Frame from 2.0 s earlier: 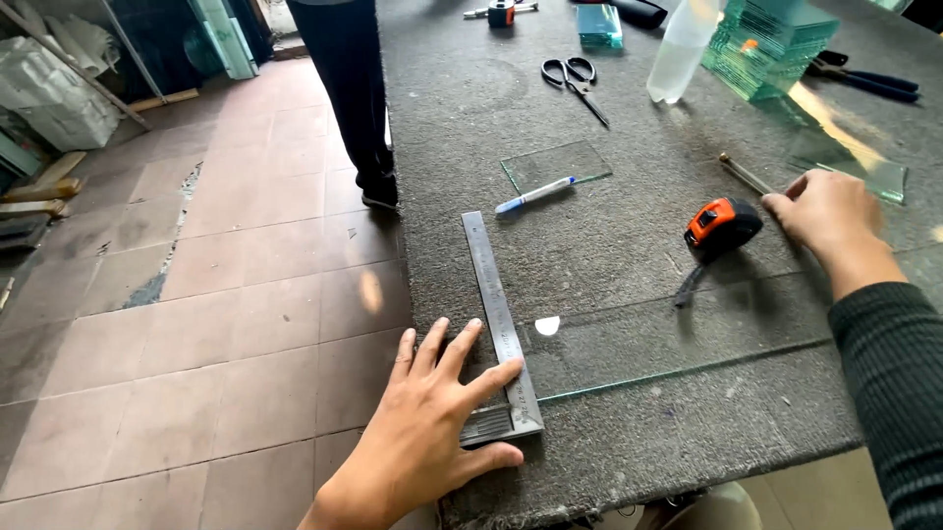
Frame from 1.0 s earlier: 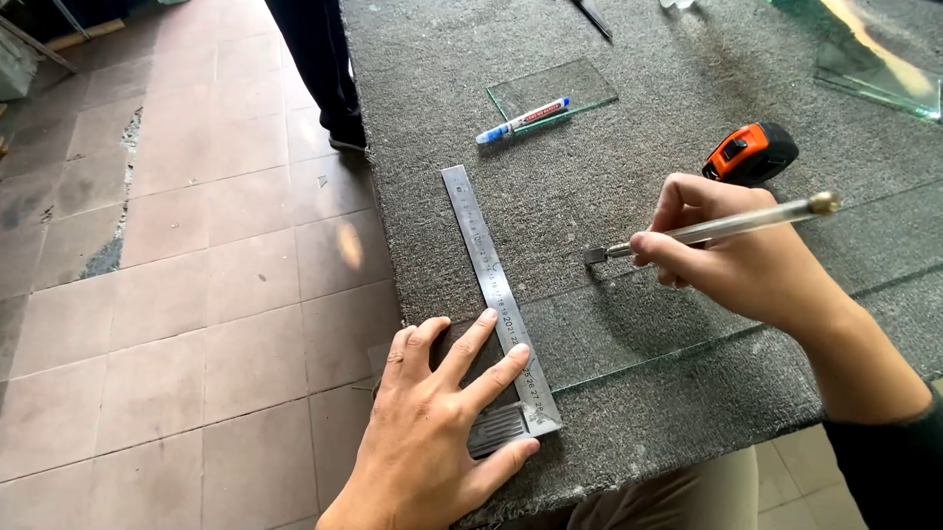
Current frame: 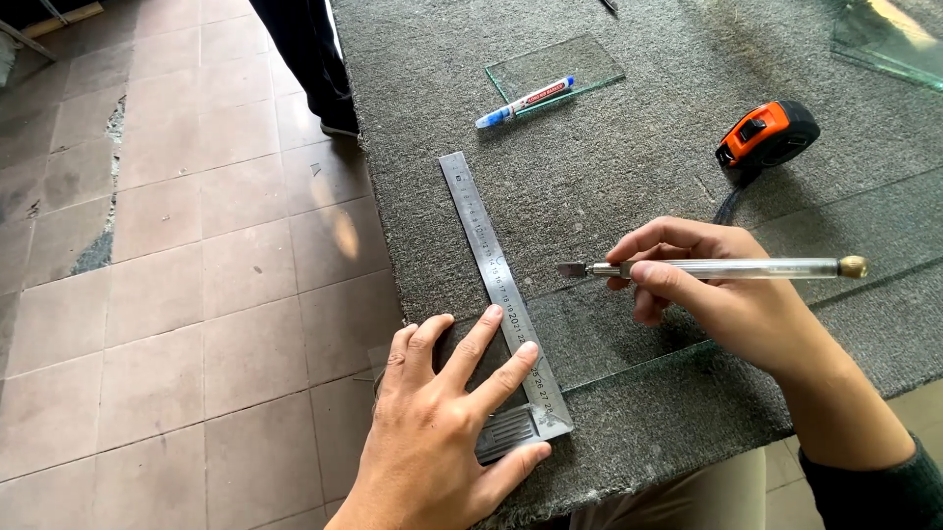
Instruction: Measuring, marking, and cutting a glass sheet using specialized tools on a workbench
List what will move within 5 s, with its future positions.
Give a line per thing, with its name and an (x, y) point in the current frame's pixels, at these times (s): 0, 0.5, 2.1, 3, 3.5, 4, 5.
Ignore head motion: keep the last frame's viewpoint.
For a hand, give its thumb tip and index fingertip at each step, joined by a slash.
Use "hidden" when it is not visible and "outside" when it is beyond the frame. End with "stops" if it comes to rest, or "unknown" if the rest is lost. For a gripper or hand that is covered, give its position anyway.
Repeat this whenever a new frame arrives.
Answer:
steel try square: (504, 299) (504, 294) (464, 276) (491, 302) (472, 206) (468, 196) (468, 196)
glass cutter with clear handle: (715, 268) (687, 264) (594, 364) (811, 405) (768, 356) (738, 322) (750, 360)
left hand: (549, 451)/(534, 352) (553, 449)/(531, 350) (491, 402)/(503, 338) (538, 466)/(499, 368) (476, 294)/(463, 274) (316, 342)/(335, 342) (213, 417)/(238, 438)
right hand: (631, 270)/(614, 267) (591, 259)/(593, 262) (552, 330)/(559, 336) (737, 364)/(719, 370) unknown

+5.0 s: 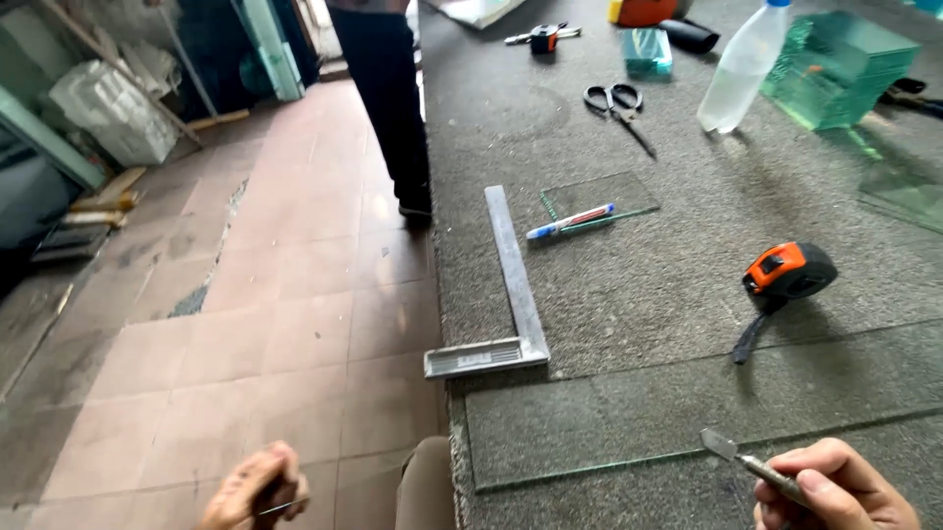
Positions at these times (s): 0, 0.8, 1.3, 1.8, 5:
steel try square: (517, 287) (517, 287) (517, 287) (515, 268) (517, 263)
glass cutter with clear handle: (788, 486) hidden hidden (724, 348) (641, 301)
orange and black tape measure: (790, 272) (790, 272) (790, 272) (790, 272) (804, 249)
small rectangular glass piece: (277, 501) (593, 197) stops
left hand: (276, 454)/(291, 479) (566, 187)/(547, 203) (492, 335)/(494, 309) (509, 339)/(505, 313) unknown

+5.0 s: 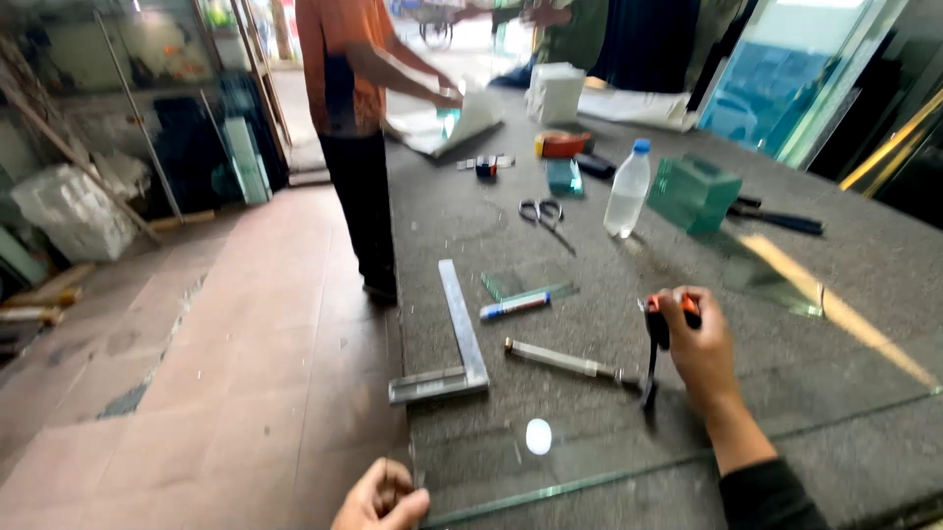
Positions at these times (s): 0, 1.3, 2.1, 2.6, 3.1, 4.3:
orange and black tape measure: (673, 314) (523, 482) (608, 409) (604, 412) (590, 408) (735, 391)
right hand: (665, 298)/(672, 306) (503, 486)/(514, 462) (584, 421)/(597, 429) (569, 423)/(601, 409) (566, 401)/(577, 408) (721, 391)/(715, 393)

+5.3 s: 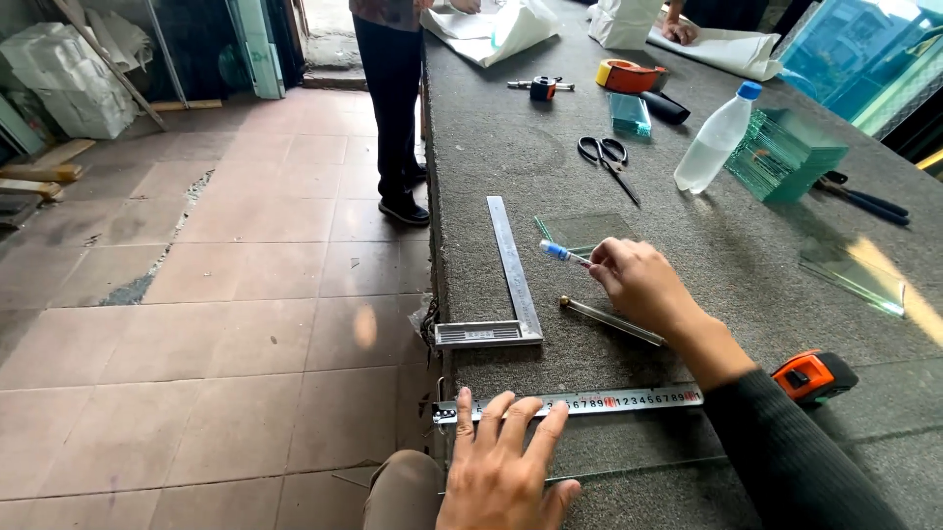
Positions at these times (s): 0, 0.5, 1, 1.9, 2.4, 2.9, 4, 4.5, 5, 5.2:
white and blue marker pen: (584, 262) (699, 510) outside outside (748, 371) (648, 341) (645, 341) (646, 342) (659, 340) (712, 337)
blue marker cap: (554, 249) outside outside outside (780, 321) (693, 323) (680, 322) (682, 323) (703, 322) (760, 348)
left hand: (578, 491)/(561, 404) outside/(619, 524) unknown
right hand: (590, 276)/(595, 273) (672, 529)/(639, 511) outside outside (722, 404)/(705, 416) (591, 360)/(617, 362) (587, 367)/(624, 375) (586, 365)/(625, 374) (600, 352)/(623, 364) (666, 318)/(645, 341)

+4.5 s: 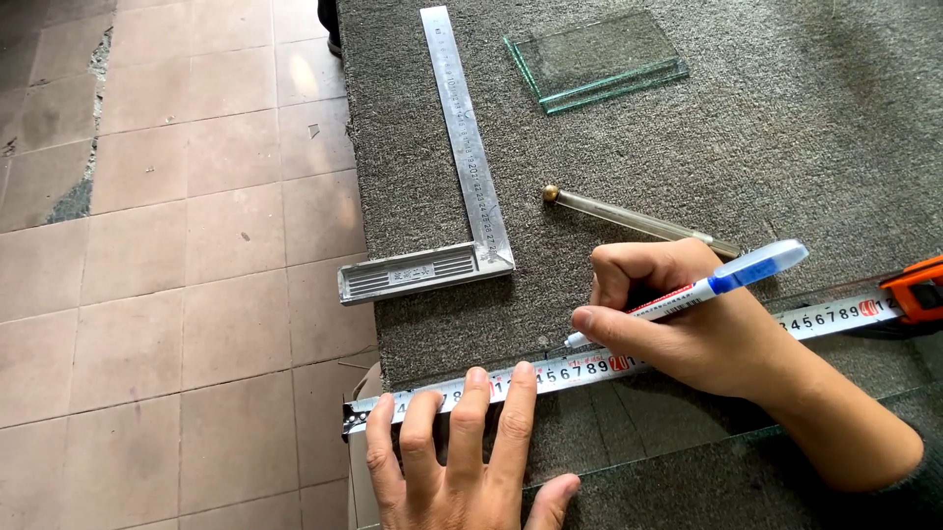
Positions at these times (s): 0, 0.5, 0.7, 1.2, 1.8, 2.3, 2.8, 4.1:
orange and black tape measure: (917, 293) (917, 293) (917, 293) (917, 243) (883, 309) (911, 406) stops
white and blue marker pen: (678, 300) (699, 293) (813, 294) (936, 274) outside outside (713, 376) (707, 383)
blue marker cap: (759, 265) (801, 261) (930, 328) (914, 292) (926, 384) outside (818, 353) (793, 350)
left hand: (581, 477)/(522, 370) (579, 477)/(524, 377) (580, 482)/(525, 386) (582, 493)/(528, 398) outside/(542, 458) outside/(558, 453) outside/(552, 451) outside/(551, 445)
right hand: (569, 320)/(635, 334) (592, 302)/(632, 319) (722, 250)/(675, 283) (866, 234)/(926, 193) (852, 303)/(899, 290) (842, 397)/(908, 419) (610, 382)/(648, 392) (599, 386)/(671, 409)

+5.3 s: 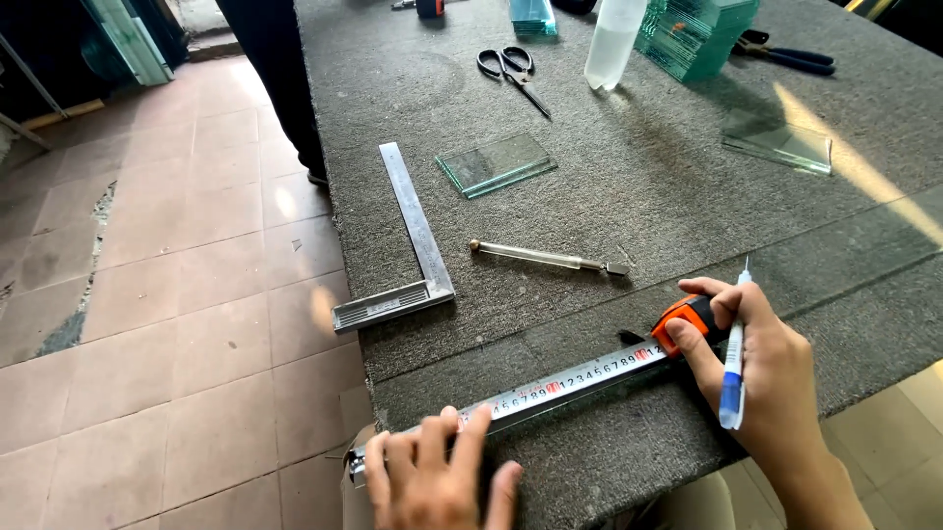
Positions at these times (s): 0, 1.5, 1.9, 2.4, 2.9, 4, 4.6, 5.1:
steel try square: (417, 228) (416, 228) (467, 340) (466, 345) (469, 345) (459, 347) stops
orange and black tape measure: (690, 322) (632, 219) (639, 210) stops
white and blue marker pen: (735, 343) (660, 202) (680, 204) (673, 196) (671, 204) (708, 403) (636, 510) (514, 405)
blue marker cap: (731, 400) (650, 239) (660, 244) (641, 231) (642, 243) outside (530, 525) (483, 414)
left hand: (512, 460)/(478, 410) (416, 307)/(411, 286) (476, 470)/(453, 423) (476, 463)/(460, 430) (478, 466)/(466, 430) outside/(576, 528) outside/(546, 505) (480, 409)/(458, 425)
right hand: (676, 324)/(723, 330) (616, 205)/(654, 192) (649, 194)/(663, 168) (696, 191)/(675, 138) (697, 202)/(666, 149) (713, 406)/(716, 347) outside/(607, 506) (531, 380)/(518, 384)

